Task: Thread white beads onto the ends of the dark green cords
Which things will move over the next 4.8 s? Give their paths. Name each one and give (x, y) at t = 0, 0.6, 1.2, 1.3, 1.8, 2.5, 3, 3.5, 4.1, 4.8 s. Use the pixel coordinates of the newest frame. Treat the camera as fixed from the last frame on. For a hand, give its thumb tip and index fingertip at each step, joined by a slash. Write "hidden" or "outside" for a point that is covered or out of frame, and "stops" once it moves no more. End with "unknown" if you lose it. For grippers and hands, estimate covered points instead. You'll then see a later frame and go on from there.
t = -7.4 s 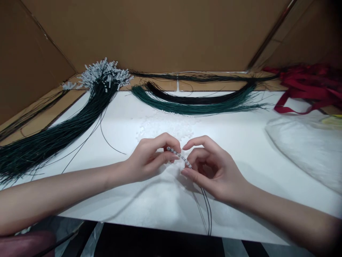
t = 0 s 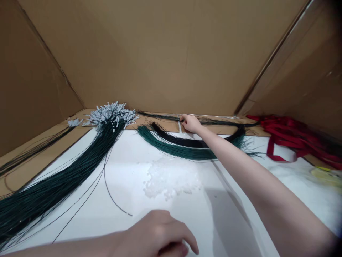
pair of thin dark green cords: hidden hidden hidden hidden hidden hidden hidden hidden (182, 111) (182, 97)
left hand: (185, 245)/(196, 256) (189, 252)/outside (192, 253)/outside (190, 251)/outside (187, 249)/outside (184, 250)/outside (185, 252)/outside (185, 251)/outside (183, 252)/outside (184, 254)/outside
right hand: (180, 123)/(181, 120) (179, 122)/(180, 118) (179, 121)/(180, 117) (179, 120)/(181, 117) (179, 123)/(180, 119) (179, 123)/(181, 119) (178, 123)/(180, 119) (179, 119)/(181, 117) (181, 111)/(182, 109) (181, 98)/(180, 102)

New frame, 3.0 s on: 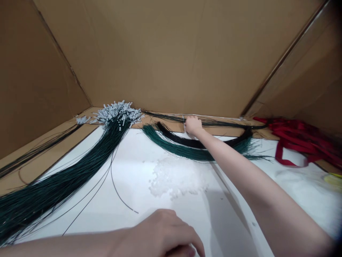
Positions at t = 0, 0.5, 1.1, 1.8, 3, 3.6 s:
pair of thin dark green cords: hidden hidden (188, 111) (188, 97) (186, 109) (170, 114)
left hand: (192, 252)/outside (192, 251)/outside (190, 252)/outside (191, 254)/outside (195, 123)/(193, 131) (162, 113)/(163, 111)
right hand: (183, 123)/(185, 119) (185, 120)/(186, 117) (187, 111)/(188, 109) (187, 98)/(186, 102) (186, 110)/(185, 109) (177, 116)/(177, 115)

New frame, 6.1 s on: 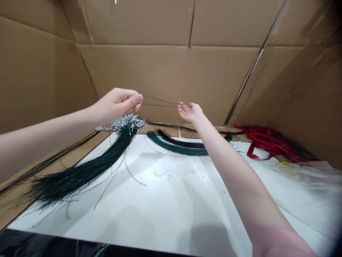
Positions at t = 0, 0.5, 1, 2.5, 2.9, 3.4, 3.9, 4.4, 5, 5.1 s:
pair of thin dark green cords: (159, 102) (158, 125) (168, 195) (205, 213) (206, 214) (203, 215) (202, 214) (200, 214) (204, 214) (204, 214)
left hand: (144, 98)/(135, 111) (123, 133)/(113, 141) (120, 195)/(106, 203) (186, 155)/(179, 156) (184, 154)/(177, 159) (184, 153)/(181, 158) (191, 163)/(186, 167) (197, 184)/(193, 191) (187, 169)/(185, 171) (187, 171)/(186, 173)
right hand: (181, 96)/(177, 99) (187, 106)/(186, 107) (186, 106)/(182, 110) (182, 165)/(182, 175) (190, 161)/(190, 173) (186, 168)/(189, 178) (189, 167)/(189, 178) (188, 173)/(186, 175) (190, 170)/(188, 177) (187, 175)/(187, 185)

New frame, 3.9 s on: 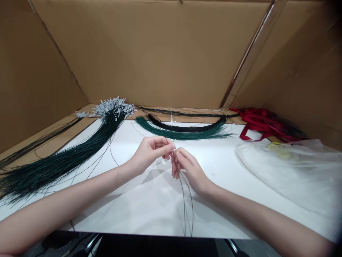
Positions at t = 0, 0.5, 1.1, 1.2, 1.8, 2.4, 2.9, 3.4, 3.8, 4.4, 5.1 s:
pair of thin dark green cords: (187, 198) (184, 198) (189, 198) (188, 198) (185, 200) (193, 201) (195, 201) (195, 198) (195, 197) (196, 201) (196, 201)
left hand: (177, 147)/(173, 151) (183, 168)/(179, 175) (173, 153)/(171, 155) (174, 155)/(172, 158) (174, 157)/(172, 162) (171, 157)/(169, 163) (155, 159)/(154, 161) (158, 161)/(157, 164) (169, 170)/(169, 167) stops
right hand: (176, 151)/(176, 163) (175, 157)/(173, 160) (177, 154)/(175, 162) (173, 159)/(174, 169) (169, 163)/(168, 172) (170, 163)/(173, 169) (170, 168)/(173, 175) (170, 167)/(174, 176) (171, 167)/(174, 176) (171, 171)/(174, 177) (170, 173)/(174, 179)

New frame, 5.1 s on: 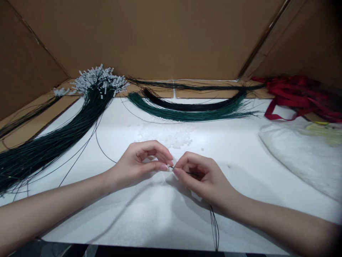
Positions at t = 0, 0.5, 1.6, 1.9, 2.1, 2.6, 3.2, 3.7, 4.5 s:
left hand: (170, 168)/(171, 162) (171, 168)/(171, 161) (171, 172)/(172, 164) (171, 173)/(172, 164) (170, 173)/(172, 165) (171, 172)/(172, 164) (171, 173)/(176, 167) (171, 173)/(175, 163) (171, 171)/(176, 163)

